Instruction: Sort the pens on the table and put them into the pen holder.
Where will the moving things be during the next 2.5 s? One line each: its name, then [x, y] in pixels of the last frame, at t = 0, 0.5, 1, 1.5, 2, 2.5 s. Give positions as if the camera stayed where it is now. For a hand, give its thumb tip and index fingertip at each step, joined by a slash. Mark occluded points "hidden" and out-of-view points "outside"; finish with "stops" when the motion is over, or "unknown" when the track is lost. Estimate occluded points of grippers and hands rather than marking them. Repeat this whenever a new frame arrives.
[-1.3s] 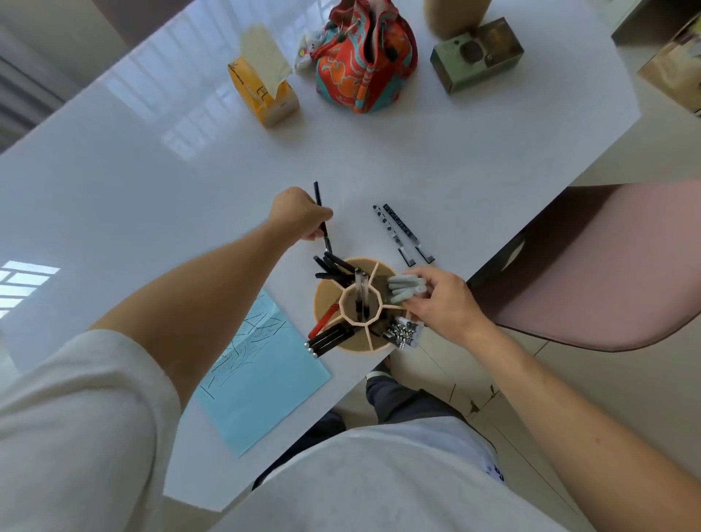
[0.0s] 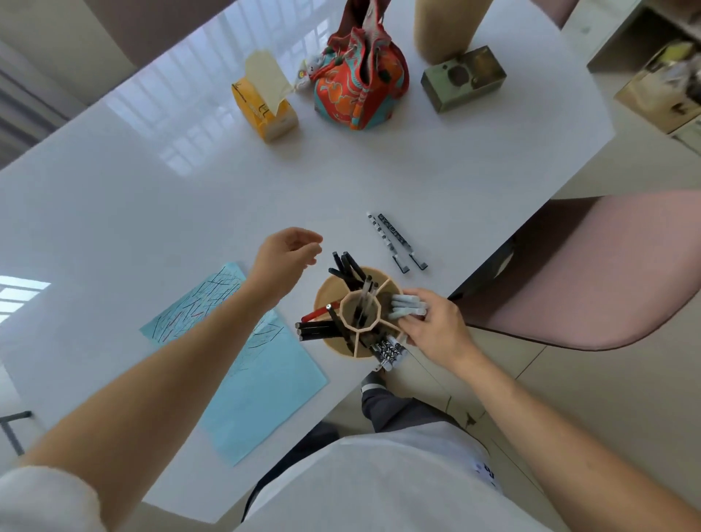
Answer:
pair of black-and-white patterned pens: [395, 241] [402, 246] [363, 235] [239, 212] [266, 295] [280, 308]
round beige pen holder: [359, 312] [371, 308] [366, 304] [350, 293] [314, 280] [307, 277]
left hand: [317, 247]/[321, 243] [401, 217]/[373, 230] [353, 217]/[350, 225] [215, 200]/[222, 207] [245, 289]/[254, 288] [276, 307]/[276, 302]
right hand: [397, 317]/[392, 299] [412, 313]/[409, 303] [405, 309]/[404, 298] [386, 299]/[386, 293] [347, 290]/[351, 285] [339, 291]/[341, 285]

